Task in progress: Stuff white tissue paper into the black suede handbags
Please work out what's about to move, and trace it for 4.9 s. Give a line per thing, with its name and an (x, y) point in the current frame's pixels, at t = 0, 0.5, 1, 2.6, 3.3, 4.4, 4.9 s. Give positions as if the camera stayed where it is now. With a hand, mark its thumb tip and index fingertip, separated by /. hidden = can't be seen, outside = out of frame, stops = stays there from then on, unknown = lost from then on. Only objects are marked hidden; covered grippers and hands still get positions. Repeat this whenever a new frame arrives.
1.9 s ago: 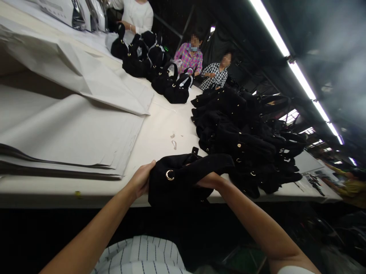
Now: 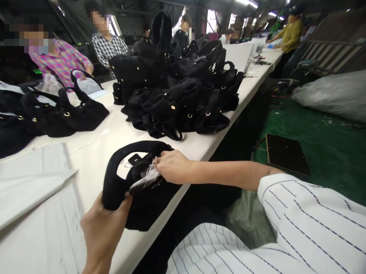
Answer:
black suede handbag: (146, 190) (139, 198) (140, 196) (150, 205) (140, 219) (141, 217) (147, 211)
crumpled white tissue paper: (146, 175) (138, 181) (141, 184) (148, 197) (125, 205) (128, 199) (133, 195)
left hand: (130, 193)/(119, 201) (117, 217)/(109, 219) (132, 216)/(122, 217) (175, 224)/(170, 214) (101, 213)/(104, 218) (127, 209)/(114, 214) (132, 213)/(119, 211)
right hand: (162, 170)/(161, 173) (177, 162)/(166, 159) (141, 168)/(144, 150) unknown

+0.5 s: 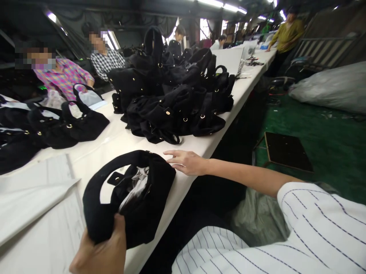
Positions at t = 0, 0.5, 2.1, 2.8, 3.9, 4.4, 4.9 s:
black suede handbag: (137, 202) (139, 200) (147, 207) (139, 222) (139, 220) (145, 214) (145, 213)
crumpled white tissue paper: (136, 185) (139, 188) (145, 200) (124, 209) (126, 203) (131, 199) hidden
left hand: (116, 221)/(109, 223) (131, 220)/(121, 221) (172, 226)/(165, 215) (100, 217)/(103, 222) (125, 213)/(113, 219) (131, 217)/(118, 215) (129, 219)/(122, 219)
right hand: (173, 164)/(163, 163) (138, 172)/(141, 155) unknown

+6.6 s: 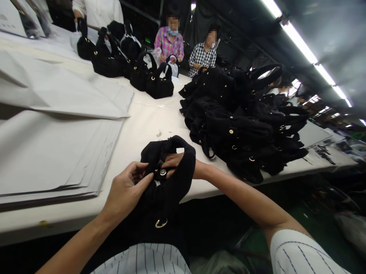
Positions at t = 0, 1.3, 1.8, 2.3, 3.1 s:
black suede handbag: (165, 186) (151, 189) (148, 187) (141, 186) (144, 188)
left hand: (155, 173)/(149, 168) (150, 166)/(149, 162) (147, 165)/(148, 168) (144, 159)/(144, 164) (144, 165)/(145, 167)
right hand: (166, 174)/(162, 172) (155, 174)/(157, 171) unknown

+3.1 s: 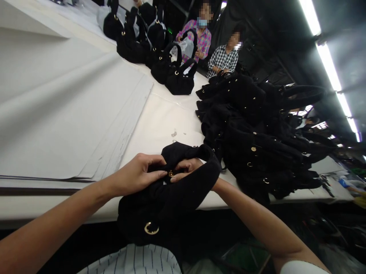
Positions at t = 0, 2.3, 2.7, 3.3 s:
black suede handbag: (163, 198) (176, 168) (179, 166) (180, 140)
left hand: (169, 173)/(168, 174) (176, 156)/(179, 151) (165, 154)/(165, 144) (189, 160)/(178, 134)
right hand: (174, 179)/(173, 176) (207, 153)/(196, 145) (202, 166)/(193, 153) (192, 159)/(193, 149)

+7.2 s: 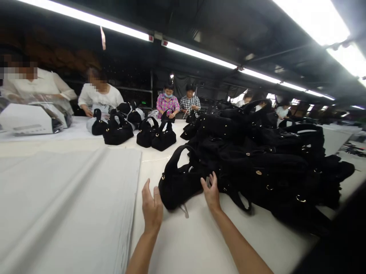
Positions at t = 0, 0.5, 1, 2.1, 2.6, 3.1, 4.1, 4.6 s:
black suede handbag: (182, 184) (175, 165) (169, 144) (177, 138) stops
black suede handbag: hidden hidden hidden (260, 120) (262, 119) (266, 117) (182, 249) outside
right hand: (203, 178)/(213, 171) (165, 186)/(183, 168) (166, 157)/(176, 148) (234, 142)/(233, 137) unknown

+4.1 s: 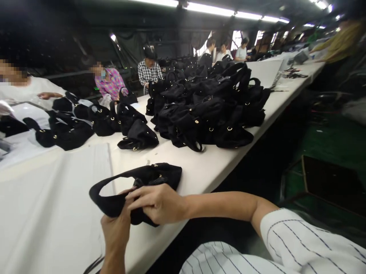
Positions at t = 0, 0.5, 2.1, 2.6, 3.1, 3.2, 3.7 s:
black suede handbag: (146, 190) (145, 205) (153, 208) (153, 208) (149, 210) (147, 209) (145, 199)
left hand: (132, 194)/(129, 191) (144, 202)/(140, 195) unknown
right hand: (145, 199)/(128, 206) (152, 185)/(148, 160) unknown

